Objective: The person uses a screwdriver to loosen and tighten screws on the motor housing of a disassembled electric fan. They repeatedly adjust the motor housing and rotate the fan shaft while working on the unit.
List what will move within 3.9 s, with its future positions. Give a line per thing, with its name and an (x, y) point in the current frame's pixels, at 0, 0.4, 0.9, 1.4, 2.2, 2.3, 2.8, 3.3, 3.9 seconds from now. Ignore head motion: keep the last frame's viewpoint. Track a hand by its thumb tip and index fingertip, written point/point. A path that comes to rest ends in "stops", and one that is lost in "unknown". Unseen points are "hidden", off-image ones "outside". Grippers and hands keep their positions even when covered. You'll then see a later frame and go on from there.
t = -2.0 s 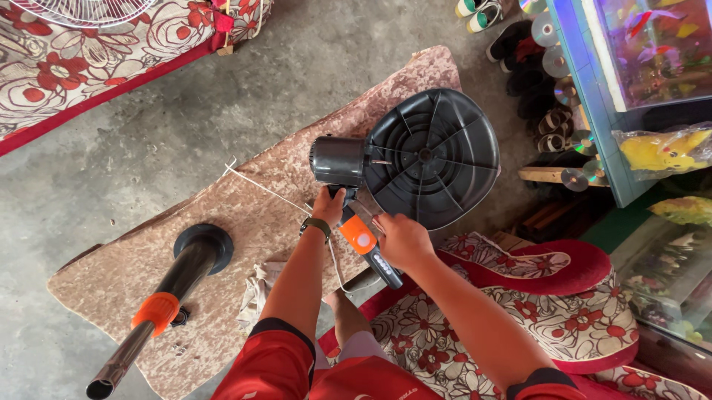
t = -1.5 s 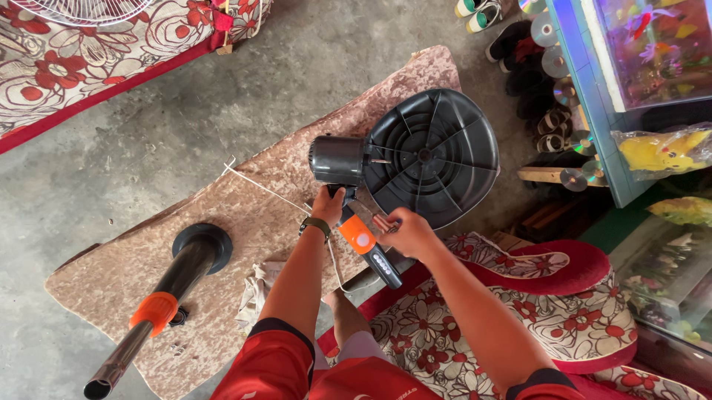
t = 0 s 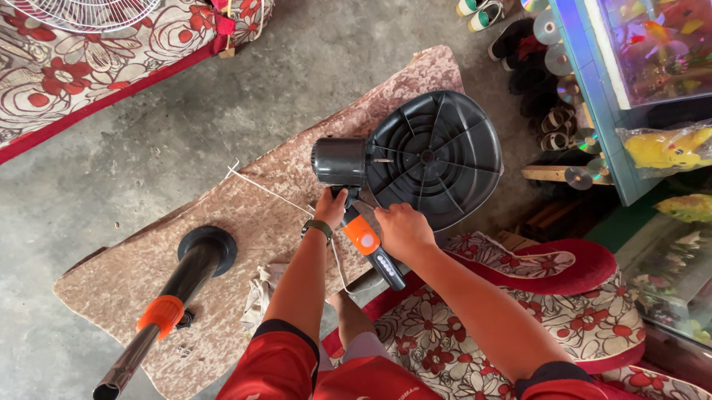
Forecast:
screwdriver with patterned handle: (374, 210) (380, 214) (385, 214) (381, 213) (381, 214) (380, 213) (388, 219) stops
left hand: (345, 190)/(339, 192) (344, 191)/(339, 193) (346, 192)/(339, 193) (345, 192)/(339, 192) (343, 190)/(339, 190) (343, 191)/(339, 192) (344, 192)/(338, 192) (338, 188)/(328, 184) (338, 205)/(334, 207)
right hand: (386, 225)/(382, 213) (381, 231)/(389, 197) (391, 207)/(400, 198) (390, 211)/(394, 200) (385, 228)/(392, 211) (385, 218)/(387, 212) (392, 233)/(398, 214) (397, 229)/(401, 216) (393, 224)/(398, 214)

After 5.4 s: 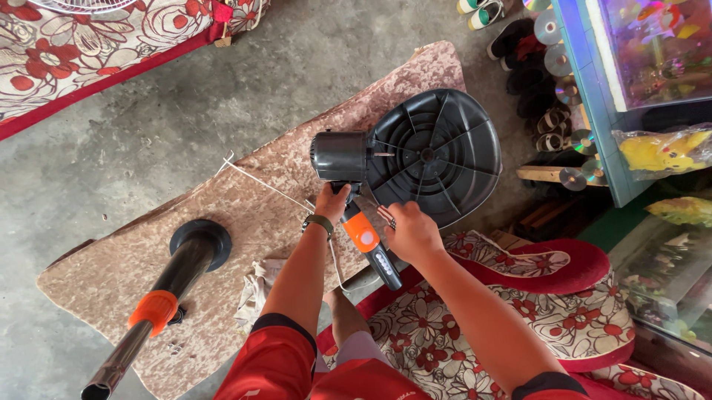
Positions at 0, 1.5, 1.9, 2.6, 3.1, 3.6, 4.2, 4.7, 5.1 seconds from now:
black fan motor housing with orange-trimmed neck: (346, 180) (345, 180) (344, 179) (344, 185) (342, 185) (345, 187) (343, 186) (348, 175) (385, 166)
screwdriver with patterned handle: (384, 213) (338, 261) (330, 258) (322, 250) stops
left hand: (348, 185)/(342, 185) (346, 198)/(345, 185) (345, 198)/(343, 183) (321, 204)/(317, 195) (347, 235)/(335, 234) (371, 234)/(347, 234) (373, 227)/(344, 229) (372, 223)/(349, 215) (395, 241)/(370, 226)
right hand: (388, 229)/(391, 213) (338, 271)/(343, 259) (334, 270)/(334, 255) (356, 244)/(377, 218) (366, 211)/(382, 198) (351, 196)/(353, 197) (351, 177)/(360, 179) (355, 167)/(357, 167) (401, 167)/(401, 162)

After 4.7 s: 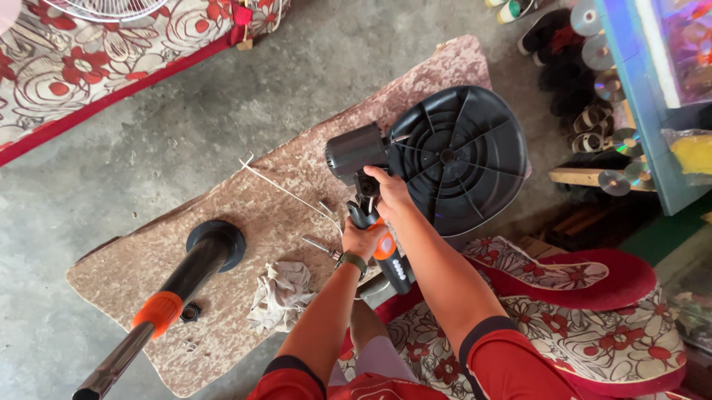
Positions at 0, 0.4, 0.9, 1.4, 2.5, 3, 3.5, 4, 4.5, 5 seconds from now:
black fan motor housing with orange-trimmed neck: (363, 176) (396, 167) (503, 190) (603, 339) outside outside outside outside outside outside
left hand: (386, 225)/(364, 216) (403, 244)/(380, 228) (457, 312)/(416, 254) outside/(491, 361) outside outside outside outside/(344, 393) outside/(321, 397) outside
right hand: (368, 168)/(371, 167) (410, 168)/(412, 163) (518, 238)/(565, 188) (569, 390)/(696, 341) outside outside outside outside outside outside/(430, 392)

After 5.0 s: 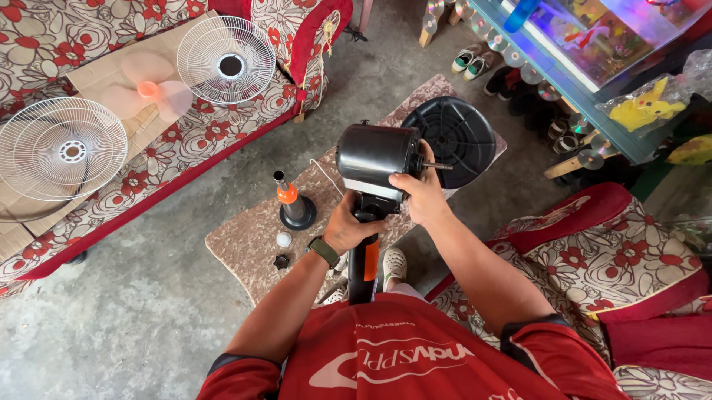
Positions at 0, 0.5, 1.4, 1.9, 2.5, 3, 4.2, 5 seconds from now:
black fan motor housing with orange-trimmed neck: (376, 181) (371, 183) (367, 186) (364, 189) (357, 184) (370, 187) (376, 198) (367, 195)
left hand: (385, 226)/(370, 192) (388, 231)/(380, 208) (356, 209)/(363, 196) (353, 205)/(358, 191) (351, 200)/(360, 195) (372, 210)/(371, 199) (371, 251)/(374, 225) (371, 214)/(377, 212)
right hand: (395, 180)/(410, 138) (386, 189)/(400, 137) (390, 189)/(400, 147) (385, 191)/(394, 147) (372, 206)/(379, 175) (397, 170)/(403, 111) (393, 202)/(371, 147) (379, 222)/(397, 188)

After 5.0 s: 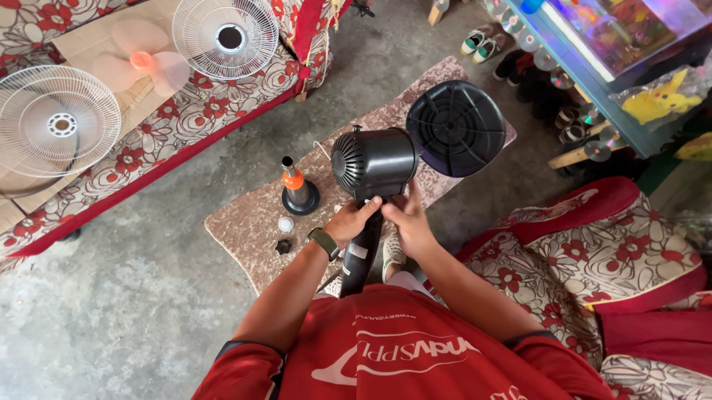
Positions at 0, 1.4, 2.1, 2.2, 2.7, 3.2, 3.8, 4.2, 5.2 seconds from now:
black fan motor housing with orange-trimmed neck: (374, 180) (383, 164) (352, 176) (350, 181) (364, 149) (361, 168) (379, 161) (373, 163) (377, 169)
left hand: (377, 200)/(382, 198) (365, 221)/(373, 198) (351, 203)/(358, 198) (352, 213)/(355, 206) (363, 187)/(361, 185) (348, 189)/(361, 184) (374, 164)/(339, 116) (369, 168)/(333, 118) (378, 169)/(344, 120)
right hand: (386, 208)/(405, 174) (374, 195)/(402, 151) (352, 203)/(379, 154) (350, 209)/(376, 164) (362, 175)/(387, 137) (363, 191)/(389, 154) (385, 190)/(408, 142) (412, 166)/(377, 170) (366, 236)/(393, 172)

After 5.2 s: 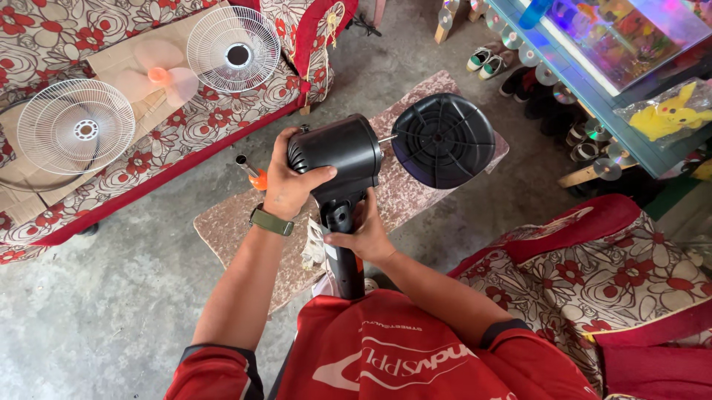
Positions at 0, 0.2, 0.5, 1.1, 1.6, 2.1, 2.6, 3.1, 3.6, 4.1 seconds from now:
black fan motor housing with orange-trimmed neck: (336, 176) (338, 174) (337, 171) (351, 172) (358, 176) (374, 175) (385, 162) (380, 164) (362, 182) (354, 182)
left hand: (332, 174)/(304, 129) (335, 169)/(308, 126) (332, 169)/(301, 125) (352, 170)/(312, 132) (351, 168)/(330, 123) (383, 238)/(359, 206) (394, 240)/(379, 209) (395, 246)/(384, 215) (391, 241)/(380, 211) (368, 216)/(370, 203)
right hand: (326, 239)/(358, 180) (325, 230)/(360, 179) (329, 235)/(359, 178) (336, 225)/(360, 178) (379, 189)/(361, 177) (371, 195)/(374, 180) (389, 182)/(390, 170) (386, 191)/(388, 177) (368, 208)/(374, 193) (364, 209)/(366, 196)

